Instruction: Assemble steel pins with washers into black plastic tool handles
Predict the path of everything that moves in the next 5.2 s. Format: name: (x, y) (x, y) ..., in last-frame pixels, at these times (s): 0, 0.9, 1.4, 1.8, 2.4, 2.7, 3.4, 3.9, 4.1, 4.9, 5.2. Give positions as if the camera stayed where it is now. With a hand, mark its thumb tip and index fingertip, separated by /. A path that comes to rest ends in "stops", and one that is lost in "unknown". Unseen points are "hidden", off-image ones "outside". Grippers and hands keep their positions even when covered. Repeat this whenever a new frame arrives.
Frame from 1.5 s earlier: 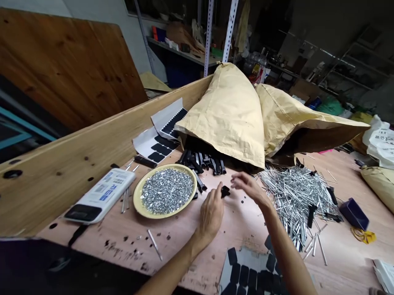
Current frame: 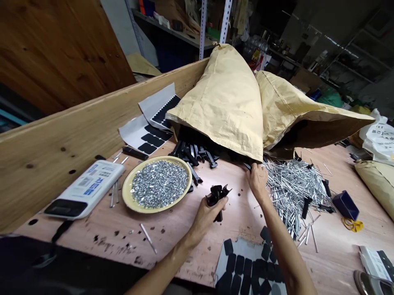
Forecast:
bunch of black plastic handles: (217, 197) (216, 191) (233, 216) (233, 212) (234, 212) (237, 218) (235, 208) (243, 213) (245, 214) (246, 213) (241, 200)
steel pin: hidden hidden hidden (258, 199) (255, 212) (251, 216) hidden hidden hidden hidden hidden
steel pin: hidden hidden hidden hidden hidden hidden (271, 190) (263, 206) (262, 207) hidden hidden
left hand: (228, 198)/(226, 200) (230, 200)/(227, 195) (246, 232)/(242, 227) (245, 227)/(243, 215) (235, 221)/(232, 224) (237, 225)/(233, 226) (238, 217)/(235, 216) (245, 221)/(245, 220) (246, 221)/(245, 222) (257, 218)/(252, 209) (254, 215)/(250, 209)
right hand: (248, 173)/(248, 171) (244, 185)/(243, 179) (263, 204)/(257, 202) (269, 201)/(264, 202) (261, 216)/(255, 214) (259, 220)/(246, 214) (271, 194)/(265, 192) (274, 205)/(265, 204) (272, 204)/(265, 207) (267, 196)/(266, 196) (271, 208)/(270, 200)

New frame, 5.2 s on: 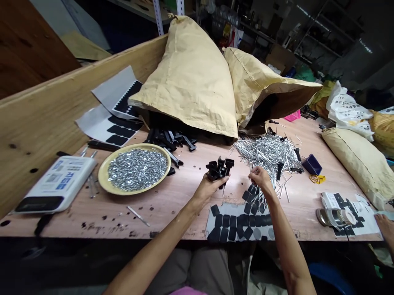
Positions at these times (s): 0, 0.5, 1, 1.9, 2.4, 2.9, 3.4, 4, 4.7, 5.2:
bunch of black plastic handles: (219, 170) (236, 181) (233, 179) (228, 174) (231, 177) (229, 169) (236, 174) (230, 171) (196, 175) (215, 175)
left hand: (231, 178)/(229, 175) (232, 188)/(234, 188) (231, 185)/(235, 185) (234, 183)/(231, 181) (234, 187)/(233, 186) (241, 181)/(239, 177) (245, 181)/(241, 179) (237, 173)/(236, 170) (210, 178)/(208, 173) (226, 185)/(223, 181)
right hand: (250, 174)/(250, 169) (246, 165)/(248, 162) (250, 169)/(248, 165) (263, 161)/(258, 159) (238, 178)/(232, 181) (252, 160)/(253, 149) (241, 169)/(231, 168) (235, 168)/(232, 162) (240, 164)/(235, 164) (250, 161)/(245, 160)

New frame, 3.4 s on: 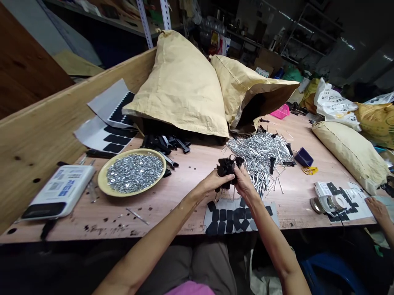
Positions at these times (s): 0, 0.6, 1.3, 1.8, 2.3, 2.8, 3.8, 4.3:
bunch of black plastic handles: (228, 169) (222, 167) (190, 172) (208, 171) (216, 171) (220, 173) (222, 166) (224, 168)
steel pin: hidden hidden hidden (243, 162) (226, 168) (224, 167) hidden hidden
left hand: (236, 174)/(234, 173) (228, 167)/(228, 165) (203, 174)/(201, 170) (218, 179)/(216, 176) (220, 182)/(216, 179) (224, 184)/(221, 179) (226, 173)/(223, 169) (227, 172)/(225, 168)
right hand: (232, 164)/(224, 164) (227, 164)/(225, 159) (233, 161)/(229, 162) (241, 156)/(237, 157) (233, 164)/(227, 169) (229, 168)/(225, 173) (224, 168)/(222, 161) (228, 162)/(225, 159)

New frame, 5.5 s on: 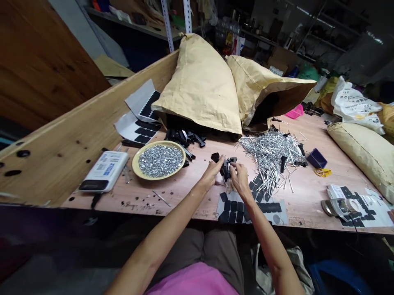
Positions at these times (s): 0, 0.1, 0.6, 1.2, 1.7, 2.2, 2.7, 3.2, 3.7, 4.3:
black handle with steel pin: hidden hidden hidden (181, 229) (186, 217) (191, 216) (189, 218) (186, 222) (192, 214) (195, 204)
right hand: (229, 168)/(227, 165) (224, 172)/(221, 174) (234, 189)/(236, 194) (207, 187)/(202, 190) (206, 187)/(212, 183) (211, 189)/(216, 187) (214, 190)/(211, 186) (214, 195)/(210, 196) (211, 191)/(212, 193) (207, 178)/(211, 185)

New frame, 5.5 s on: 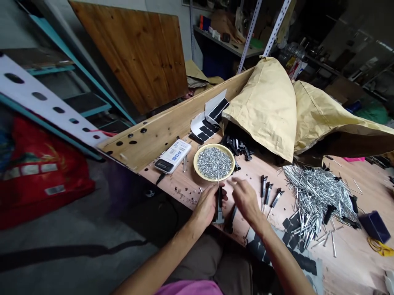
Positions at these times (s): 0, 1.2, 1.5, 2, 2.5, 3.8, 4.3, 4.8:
black handle with steel pin: (219, 204) (207, 209) (209, 212) (221, 233) (227, 230) (229, 230) (236, 228) (245, 234)
handful of small metal washers: hidden hidden (230, 164) (251, 199) (253, 205) stops
left hand: (223, 183)/(222, 185) (214, 189)/(213, 188) (219, 193)/(217, 192) (238, 212)/(234, 210) (243, 215)/(241, 210) (246, 217)/(243, 210) (253, 218)/(250, 208) (262, 226)/(262, 216)
right hand: (233, 185)/(224, 179) (212, 161)/(208, 163) (224, 160)/(226, 166) (247, 199)/(244, 197) (256, 208)/(252, 207) (261, 208)/(257, 205) (259, 207)/(256, 208) (266, 215)/(270, 214)

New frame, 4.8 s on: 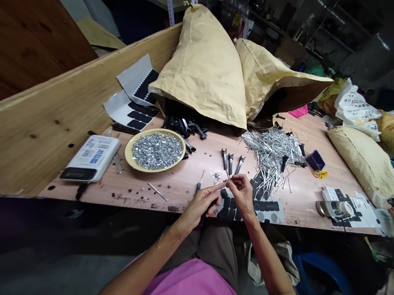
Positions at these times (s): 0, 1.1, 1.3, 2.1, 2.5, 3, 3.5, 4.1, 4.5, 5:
left hand: (224, 191)/(227, 182) (224, 199)/(231, 196) (225, 198)/(231, 193) (223, 197)/(228, 193) (222, 196)/(229, 191) (223, 195)/(229, 189) (224, 197)/(230, 192) (223, 194)/(226, 192) (224, 191)/(222, 194) (222, 191)/(221, 193)
right hand: (227, 181)/(232, 179) (231, 191)/(225, 190) (230, 190)/(227, 189) (227, 190)/(224, 190) (227, 185)/(222, 187) (227, 188)/(225, 186) (228, 189)/(226, 186) (228, 186)/(224, 182) (230, 181)/(220, 180) (226, 182)/(221, 181)

